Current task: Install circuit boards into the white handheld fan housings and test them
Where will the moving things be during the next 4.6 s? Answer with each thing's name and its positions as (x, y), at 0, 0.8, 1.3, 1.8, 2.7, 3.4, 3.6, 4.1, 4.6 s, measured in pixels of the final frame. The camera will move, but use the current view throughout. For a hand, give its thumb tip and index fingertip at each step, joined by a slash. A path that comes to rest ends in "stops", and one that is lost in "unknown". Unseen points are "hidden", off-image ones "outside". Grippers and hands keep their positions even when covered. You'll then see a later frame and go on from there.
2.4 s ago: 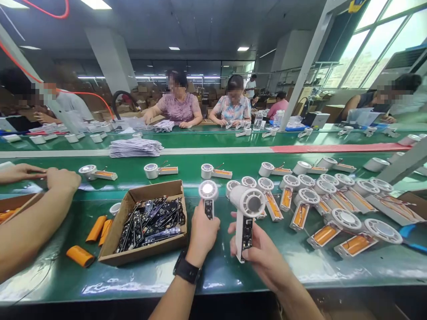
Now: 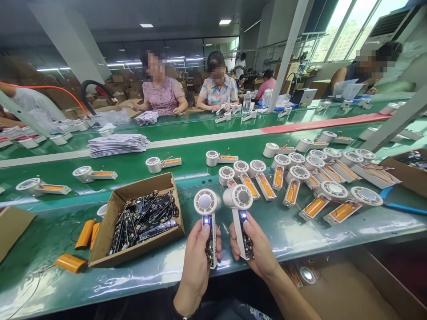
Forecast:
white handheld fan with black circuit board: (207, 222) (208, 224) (210, 222) (211, 221) (210, 221) (210, 225) (208, 230) (208, 233) (208, 224)
white handheld fan with black circuit board: (241, 216) (239, 219) (237, 217) (238, 214) (239, 212) (241, 220) (242, 226) (243, 228) (239, 216)
left hand: (211, 222)/(216, 229) (214, 224)/(216, 229) (215, 221)/(218, 229) (217, 222)/(218, 227) (217, 222)/(217, 226) (216, 225)/(216, 230) (215, 231)/(214, 234) (213, 235)/(213, 236) (214, 227)/(215, 230)
right hand: (244, 221)/(237, 228) (240, 223)/(235, 227) (237, 221)/(233, 224) (237, 221)/(233, 222) (237, 226)/(234, 221) (240, 223)/(237, 223) (239, 226)/(238, 225) (240, 227)/(239, 225) (239, 220)/(234, 219)

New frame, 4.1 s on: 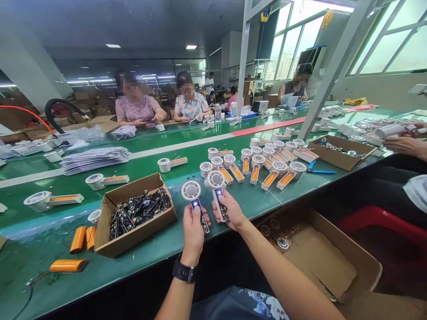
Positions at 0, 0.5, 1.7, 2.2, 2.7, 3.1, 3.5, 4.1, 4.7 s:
white handheld fan with black circuit board: (195, 204) (195, 196) hidden (206, 145) stops
white handheld fan with black circuit board: (218, 192) (215, 186) hidden (213, 144) stops
white fan housing with orange battery: (171, 164) (171, 164) (171, 164) (183, 158) (176, 156) (200, 213) (193, 205) (204, 218) (203, 218)
white fan housing with orange battery: (219, 153) (219, 153) (219, 153) (227, 137) (226, 123) (214, 190) (208, 188) (218, 194) (218, 194)

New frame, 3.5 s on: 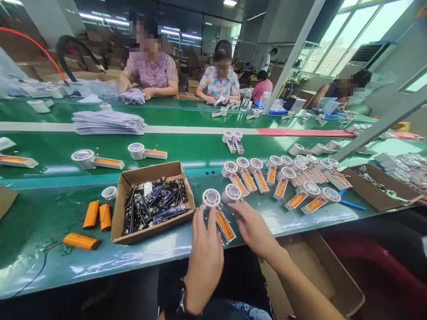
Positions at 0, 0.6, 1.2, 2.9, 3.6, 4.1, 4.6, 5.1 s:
white fan housing with orange battery: (218, 212) (226, 226) (226, 229) hidden (226, 221) (226, 218) stops
left hand: (212, 229)/(215, 206) (218, 238)/(218, 226) (216, 232)/(219, 236) (189, 192)/(183, 178) (222, 227)/(216, 216) (220, 230)/(222, 222) (218, 229)/(217, 223) (222, 232)/(221, 226)
right hand: (239, 219)/(225, 202) (236, 241)/(223, 235) (231, 230)/(223, 235) unknown

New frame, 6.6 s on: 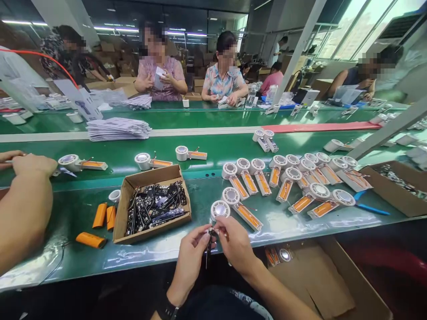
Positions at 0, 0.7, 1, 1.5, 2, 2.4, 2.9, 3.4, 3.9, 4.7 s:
white fan housing with orange battery: (221, 220) (221, 218) (221, 219) (226, 223) (225, 220) (225, 220) (224, 220) (224, 220) (227, 226) (221, 221)
narrow black circuit board: (209, 245) (211, 248) (211, 247) (216, 244) (217, 244) (218, 250) (218, 250) (218, 251) (215, 250) (214, 243)
left hand: (213, 233)/(214, 226) (216, 235)/(217, 232) (213, 231)/(214, 227) (220, 234)/(219, 234) (219, 232)/(221, 231) (218, 230)/(217, 228) (219, 232)/(217, 228) (220, 233)/(218, 230) (216, 229)/(215, 229) (218, 232)/(217, 232)
right hand: (221, 228)/(212, 221) (221, 227)/(212, 231) (222, 233)/(210, 235) (224, 224)/(218, 234) (223, 229)/(215, 229) (225, 226)/(217, 220) (224, 228)/(213, 219) (224, 230)/(214, 215) (235, 233)/(226, 234) (220, 229)/(212, 223)

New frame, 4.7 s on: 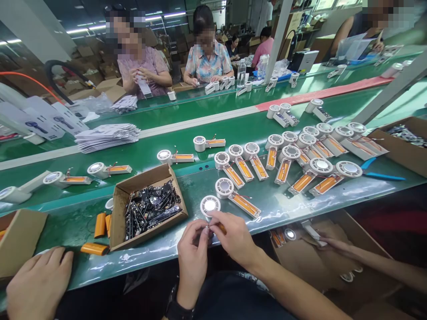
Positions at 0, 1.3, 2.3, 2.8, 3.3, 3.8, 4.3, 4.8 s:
narrow black circuit board: (208, 238) (206, 249) (209, 240) (208, 244) (208, 247) (209, 243) (211, 237) (229, 248)
left hand: (211, 228)/(211, 227) (208, 227)/(209, 225) (211, 230)/(209, 229) (211, 230)/(210, 228) (211, 229)/(211, 229) (212, 229)/(212, 229) (211, 226)/(210, 225) (217, 229)/(206, 209)
right hand: (213, 224)/(204, 219) (215, 224)/(204, 216) (215, 228)/(201, 225) (216, 226)/(200, 221) (216, 226)/(202, 220) (217, 225)/(205, 215) (214, 227)/(207, 223) (222, 227)/(217, 227)

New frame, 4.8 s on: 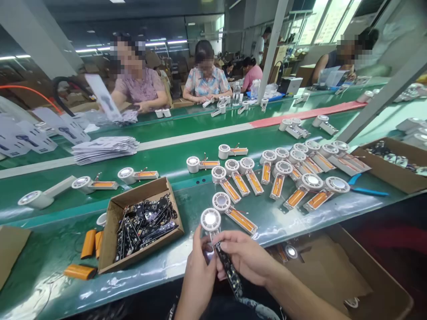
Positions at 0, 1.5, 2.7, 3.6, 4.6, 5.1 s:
white fan housing with orange battery: (213, 234) (200, 240) (191, 236) (200, 206) (191, 197) (191, 197)
white fan housing with orange battery: (232, 212) (232, 212) (232, 212) (232, 212) (230, 214) (223, 231)
narrow black circuit board: (228, 268) (226, 256) (213, 257) (205, 217) (194, 207) (194, 207)
left hand: (215, 248)/(203, 225) (201, 242)/(191, 223) (199, 242)/(178, 226) (214, 240)/(209, 222) (172, 213)/(176, 220) (161, 198)/(168, 202)
right hand: (220, 245)/(215, 245) (214, 254)/(212, 240) (214, 263)/(197, 244) (205, 230)/(202, 214) (236, 233)/(231, 215) (231, 243)/(220, 233)

